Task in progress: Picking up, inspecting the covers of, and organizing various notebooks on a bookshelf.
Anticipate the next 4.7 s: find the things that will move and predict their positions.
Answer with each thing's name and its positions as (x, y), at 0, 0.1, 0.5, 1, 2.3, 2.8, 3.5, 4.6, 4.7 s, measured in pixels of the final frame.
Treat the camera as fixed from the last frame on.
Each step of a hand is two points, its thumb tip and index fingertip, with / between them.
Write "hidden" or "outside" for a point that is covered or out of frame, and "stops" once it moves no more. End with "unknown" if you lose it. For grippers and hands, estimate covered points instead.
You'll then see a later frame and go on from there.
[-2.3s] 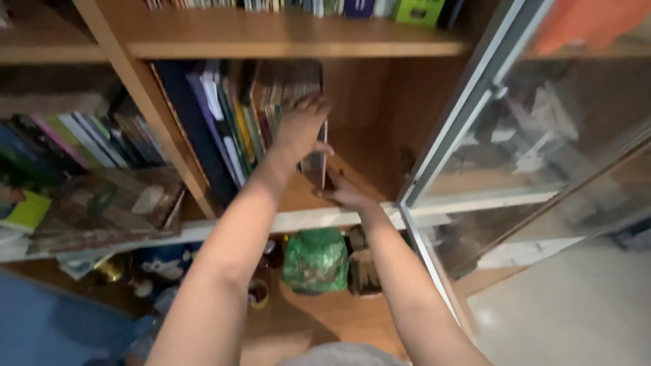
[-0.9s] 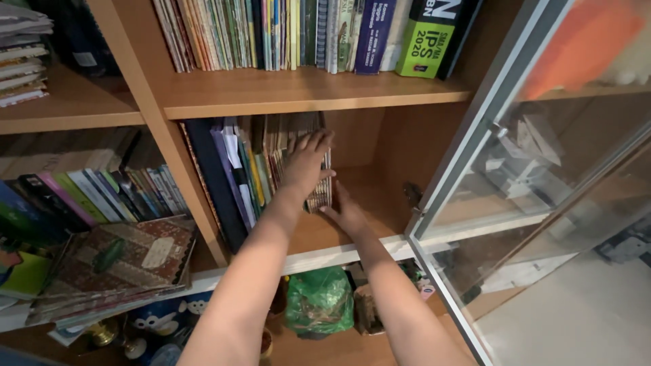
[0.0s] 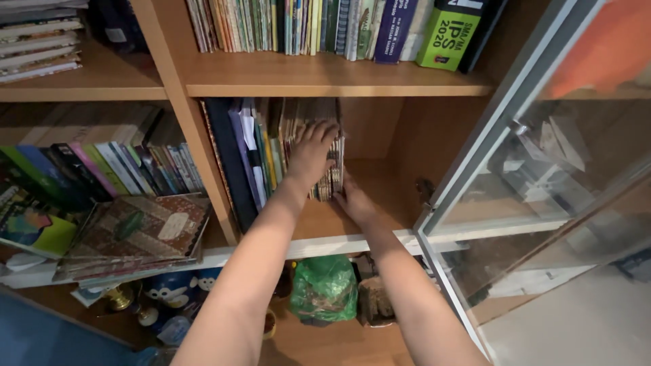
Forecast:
thin batik-patterned notebook: (341, 163) (342, 161) (345, 163) (349, 173) (349, 173) (349, 173) hidden hidden hidden
brown floral notebook with green label: (142, 226) (142, 226) (142, 226) (142, 226) (149, 291) (366, 201) (355, 181) (353, 174) (352, 174)
left hand: (332, 163)/(335, 126) (331, 163)/(334, 125) (335, 168)/(335, 125) (278, 234)/(258, 212) (128, 310)/(152, 288) (359, 246)/(359, 231) (369, 196)/(345, 174) (351, 163)/(345, 139) (350, 162)/(343, 138)
right hand: (334, 194)/(341, 166) (337, 193)/(346, 164) (337, 196)/(356, 165) (318, 202)/(347, 169) (180, 329)/(172, 285) (356, 237)/(372, 211) (363, 209)/(359, 202) (355, 202)/(360, 193) (357, 199)/(362, 193)

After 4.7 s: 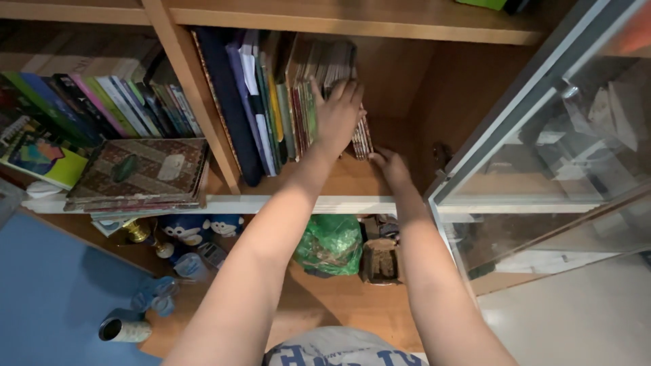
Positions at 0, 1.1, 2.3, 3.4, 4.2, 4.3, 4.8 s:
brown floral notebook with green label: (365, 127) (345, 128) (345, 128) hidden hidden hidden hidden
brown floral notebook with green label: (140, 170) (140, 170) (109, 185) (352, 158) (363, 139) (365, 143) (364, 135)
left hand: (365, 114)/(360, 86) (135, 209)/(132, 199) (69, 205)/(92, 193) (321, 162)/(321, 155) (364, 145)/(365, 107) (364, 144)/(366, 107) (362, 125)/(363, 97)
right hand: (370, 155)/(376, 150) (187, 214)/(175, 192) (170, 232)/(169, 184) (385, 157)/(389, 154) (372, 169)/(369, 147) (361, 182)/(368, 153) (359, 168)/(364, 142)

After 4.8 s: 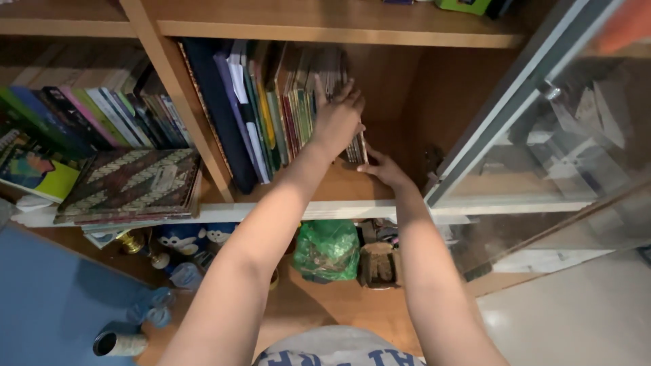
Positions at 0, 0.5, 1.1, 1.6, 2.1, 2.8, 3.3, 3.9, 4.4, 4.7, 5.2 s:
brown floral notebook with green label: (361, 137) (357, 131) (350, 129) (350, 129) (350, 129) (350, 129) (350, 129) hidden hidden hidden hidden
diagonal-striped batik notebook with red label: (132, 184) (132, 184) (132, 184) (132, 184) (136, 185) (135, 213) (183, 210) (346, 162) (368, 123) (359, 123) (368, 137)
left hand: (359, 128)/(359, 100) (355, 116)/(353, 92) (210, 208)/(193, 193) (115, 225)/(107, 215) (110, 227)/(110, 213) (58, 220)/(71, 206) (114, 203)/(124, 170) (322, 176)/(326, 167) (368, 147)/(361, 113) (370, 138)/(363, 123) (372, 146)/(365, 107)
right hand: (357, 170)/(362, 145) (354, 160)/(361, 139) (370, 165)/(364, 148) (160, 219)/(150, 185) (172, 219)/(163, 204) (178, 287)/(165, 250) (235, 250)/(266, 207) (370, 198)/(394, 171) (369, 166)/(374, 152) (352, 194)/(359, 166) (357, 167)/(367, 146)

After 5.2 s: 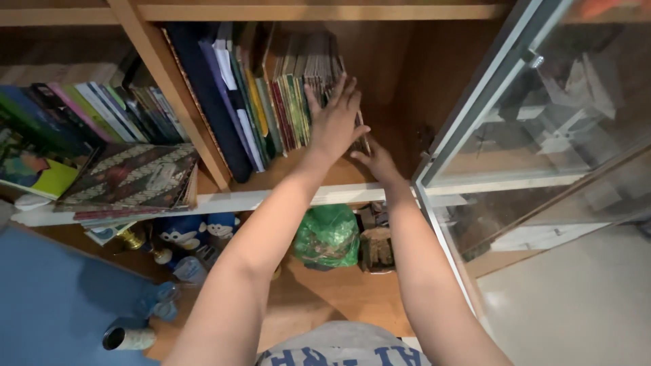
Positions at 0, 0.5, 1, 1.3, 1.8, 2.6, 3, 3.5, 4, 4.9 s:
diagonal-striped batik notebook with red label: (361, 122) (351, 115) (352, 119) (352, 110) (349, 112) (349, 112) (349, 112) (349, 112) (349, 112) hidden
diagonal-striped batik notebook with red label: (132, 176) (132, 176) (132, 176) (132, 176) (132, 176) (119, 184) (111, 223) (145, 219) (253, 190) (362, 109)
left hand: (365, 130)/(356, 90) (353, 113)/(348, 80) (351, 108)/(343, 77) (340, 113)/(340, 82) (150, 221)/(142, 212) (115, 222)/(140, 208) (95, 233)/(111, 218) (108, 236)/(127, 237) (199, 191)/(197, 168) (374, 139)/(366, 115)
right hand: (352, 153)/(361, 132) (347, 138)/(351, 120) (347, 130)/(350, 119) (349, 138)/(356, 123) (306, 182)/(320, 158) (156, 220)/(146, 206) (162, 271)/(138, 260) (192, 234)/(198, 191) (299, 199)/(301, 178) (358, 161)/(363, 148)

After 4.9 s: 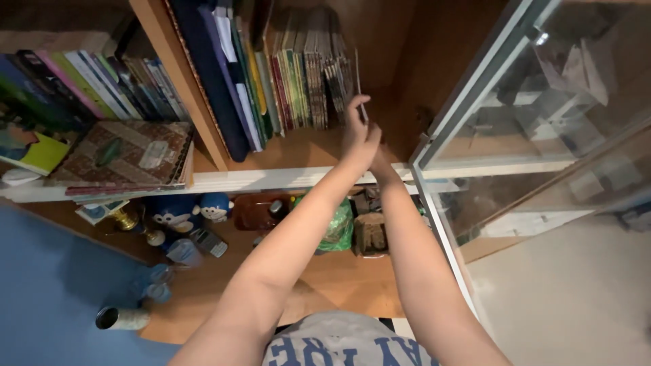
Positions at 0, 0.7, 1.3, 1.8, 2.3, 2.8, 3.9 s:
brown floral notebook with green label: (127, 154) (127, 154) (127, 154) (127, 154) (127, 154) (127, 154) (107, 175)
left hand: (372, 121)/(365, 96) (369, 100)/(365, 87) (355, 99)/(347, 59) (351, 92)/(344, 54) (345, 118)/(322, 70) (104, 219)/(97, 211) (118, 206)/(124, 194)
right hand: (354, 145)/(359, 132) (351, 150)/(357, 131) (340, 128)/(356, 103) (348, 113)/(350, 103) (371, 99)/(351, 96) (178, 228)/(162, 205) (141, 207)/(149, 193)

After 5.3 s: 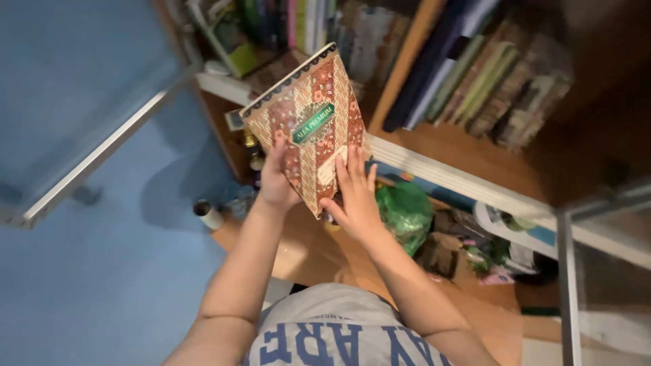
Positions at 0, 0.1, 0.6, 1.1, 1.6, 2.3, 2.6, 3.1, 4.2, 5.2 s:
brown floral notebook with green label: (310, 130) (333, 132) (513, 150) (577, 139) (545, 133) (533, 125) (545, 114) (545, 114) (545, 114) hidden
brown floral notebook with green label: (270, 76) (270, 76) (270, 76) (270, 76) (270, 76) (270, 76) (270, 76) (270, 76) (290, 116) (507, 149)
left hand: (282, 139)/(308, 124) (309, 145)/(331, 136) (515, 214)/(530, 148) (564, 193)/(601, 135) (559, 135)/(582, 81) (548, 120)/(569, 76) (498, 139)/(497, 90) (260, 107)/(248, 99) (253, 103)/(276, 100) (494, 174)/(498, 163)
right hand: (319, 201)/(336, 157) (328, 206)/(354, 156) (493, 197)/(486, 177) (525, 190)/(528, 180) (504, 156)/(527, 140) (489, 147)/(513, 130) (540, 136)/(561, 125) (311, 133)/(315, 103) (307, 179)/(302, 155) (482, 211)/(508, 187)

